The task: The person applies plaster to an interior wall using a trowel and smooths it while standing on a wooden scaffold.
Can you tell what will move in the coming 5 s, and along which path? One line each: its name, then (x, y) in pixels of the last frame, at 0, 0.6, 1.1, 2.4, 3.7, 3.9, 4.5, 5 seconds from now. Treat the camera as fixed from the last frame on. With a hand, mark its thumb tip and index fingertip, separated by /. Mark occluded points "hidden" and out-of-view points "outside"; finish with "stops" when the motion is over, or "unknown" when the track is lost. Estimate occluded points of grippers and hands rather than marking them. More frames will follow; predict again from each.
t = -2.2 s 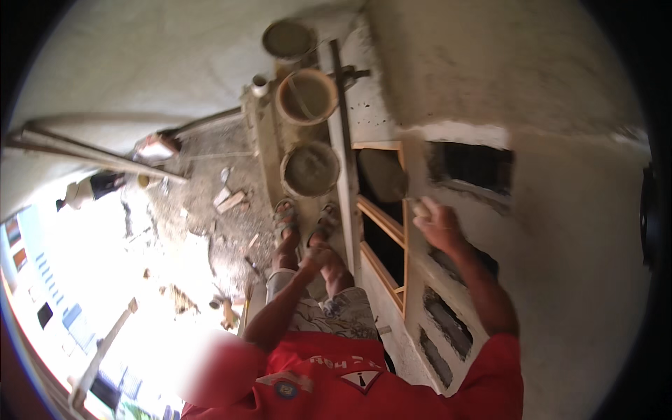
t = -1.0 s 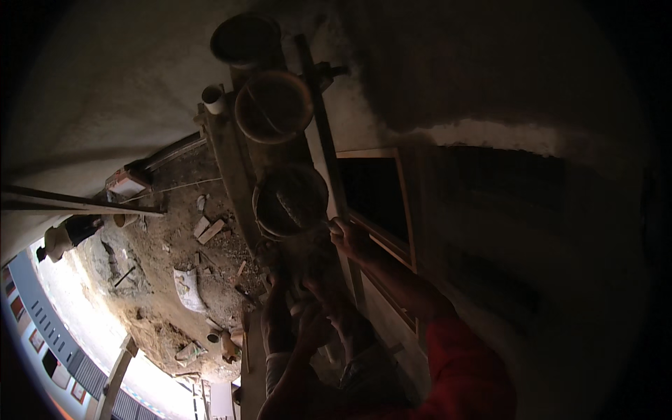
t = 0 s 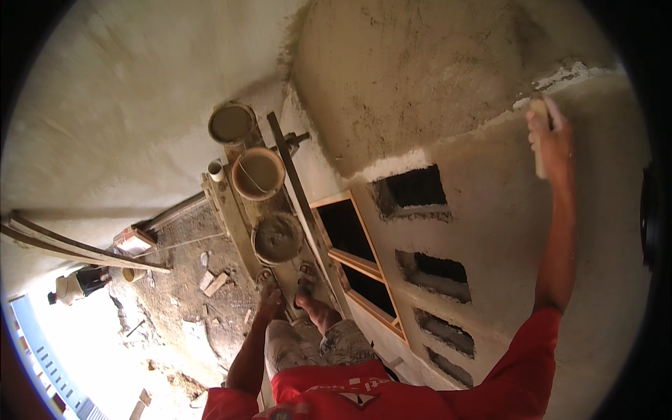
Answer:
steel trowel with wooden handle: (528, 65) (293, 238) (283, 244) (458, 148) (286, 230) (296, 211) (407, 140) (295, 228)
left hand: (279, 291)/(279, 287) (308, 311)/(309, 308) (308, 312)/(309, 308) (297, 286)/(298, 281) (323, 290)/(320, 279) (321, 281)/(317, 271) (317, 268)/(313, 259) (320, 283)/(314, 276)
right hand: (521, 117)/(524, 105) (309, 246)/(311, 242) (290, 252)/(292, 244) (447, 173)/(455, 164) (306, 244)/(307, 237) (318, 231)/(321, 220) (407, 176)/(413, 172) (315, 245)/(311, 239)

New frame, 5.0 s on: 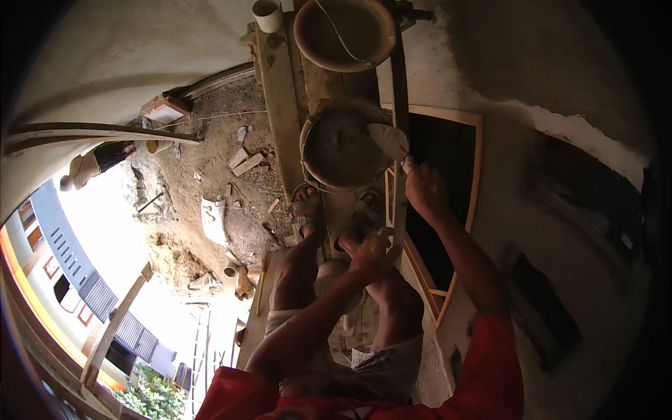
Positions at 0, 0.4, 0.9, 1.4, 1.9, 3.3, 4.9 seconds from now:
steel trowel with wooden handle: (391, 142) (364, 156) (394, 129) (590, 101) (417, 153) (475, 7) (374, 157)
left hand: (398, 250)/(393, 233) (398, 255)/(392, 237) (397, 235)/(393, 219) (402, 205)/(399, 189) (398, 235)/(395, 220) (403, 208)/(397, 196) (397, 250)/(393, 242)
right hand: (413, 182)/(412, 172) (374, 181)/(379, 167) (431, 182)/(439, 164) (610, 140)/(605, 125) (451, 196)/(452, 176) (583, 158)/(573, 112) (391, 187)/(394, 174)

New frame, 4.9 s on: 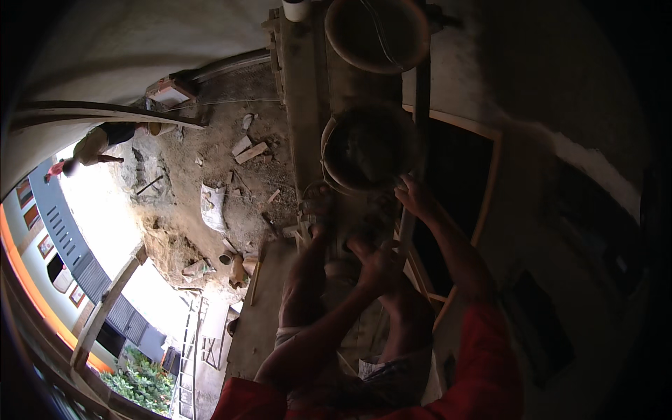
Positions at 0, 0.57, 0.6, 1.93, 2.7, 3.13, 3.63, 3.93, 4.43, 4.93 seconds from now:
steel trowel with wooden handle: (379, 160) hidden hidden (373, 144) (488, 117) hidden hidden (415, 170) (371, 149) (396, 142)
left hand: (401, 256)/(396, 247) (377, 251)/(376, 240) (376, 254)/(375, 243) (398, 285)/(394, 270) (375, 277)/(377, 266) (387, 273)/(389, 256) (396, 297)/(401, 287) (388, 305)/(385, 296) (386, 300)/(387, 291) (374, 293)/(376, 279)

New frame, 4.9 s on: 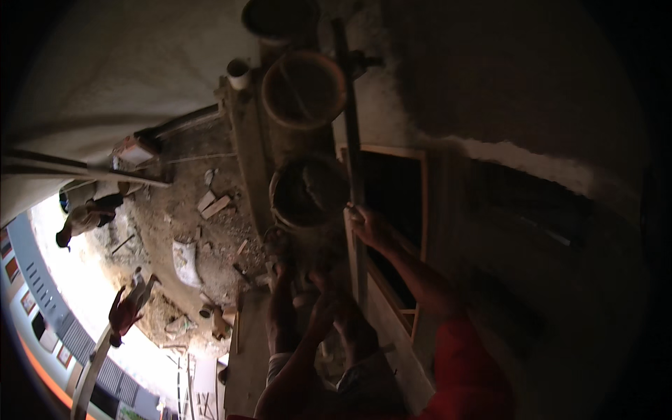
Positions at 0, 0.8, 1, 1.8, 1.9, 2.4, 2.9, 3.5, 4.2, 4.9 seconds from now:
steel trowel with wooden handle: (328, 189) hidden hidden (322, 195) (317, 196) (316, 188) (459, 197) hidden (391, 264) (399, 265)
left hand: (334, 308)/(334, 296) (323, 295)/(321, 284) (305, 288)/(303, 279) (347, 318)/(345, 310) (346, 319)/(345, 311) (343, 320)/(342, 310) (338, 303)/(337, 290) (305, 299)/(304, 285) (360, 300)/(357, 290) (347, 219)/(338, 214)

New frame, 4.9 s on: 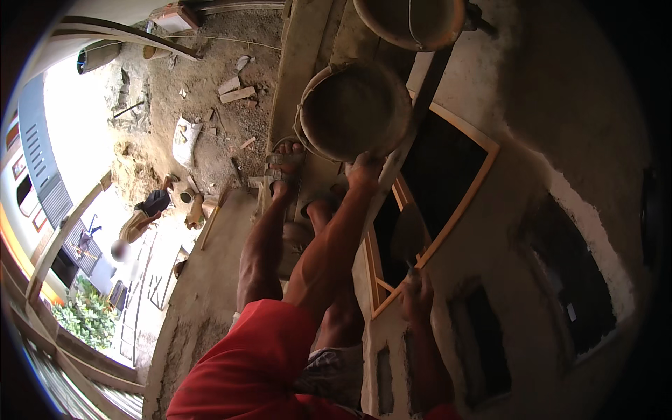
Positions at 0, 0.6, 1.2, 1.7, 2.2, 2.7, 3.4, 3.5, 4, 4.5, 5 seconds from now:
steel trowel with wooden handle: (408, 237) (355, 92) (388, 129) (392, 240) hidden hidden hidden hidden hidden hidden hidden
dark mortar-coated bucket: (355, 110) (328, 106) (324, 131) (395, 300) hidden hidden hidden hidden hidden hidden hidden
left hand: (375, 158)/(368, 147) (318, 140)/(318, 131) (299, 164)/(305, 140) (295, 272)/(305, 213) outside unknown
right hand: (406, 281)/(411, 270) (361, 124)/(363, 110) (414, 178)/(416, 154) (411, 297)/(431, 267) unknown

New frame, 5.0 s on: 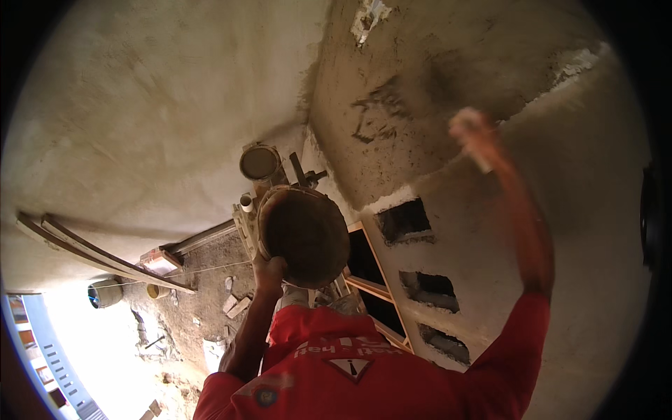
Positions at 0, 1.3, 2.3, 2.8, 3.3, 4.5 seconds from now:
steel trowel with wooden handle: (441, 89) (340, 187) (376, 119) (337, 199) (335, 173) (408, 210)
dark mortar-coated bucket: (302, 237) (327, 188) (300, 192) (329, 179) (325, 181) (378, 223)
left hand: (278, 262)/(275, 247) (300, 202)/(301, 183) (277, 207)/(277, 186) (305, 184)/(304, 169) (297, 193)/(300, 172) (347, 231)/(349, 207)
right hand: (449, 127)/(453, 114) (373, 218)/(375, 200) (420, 146)/(418, 128) (358, 219)/(354, 205) (375, 202)/(377, 182) (436, 233)/(433, 223)

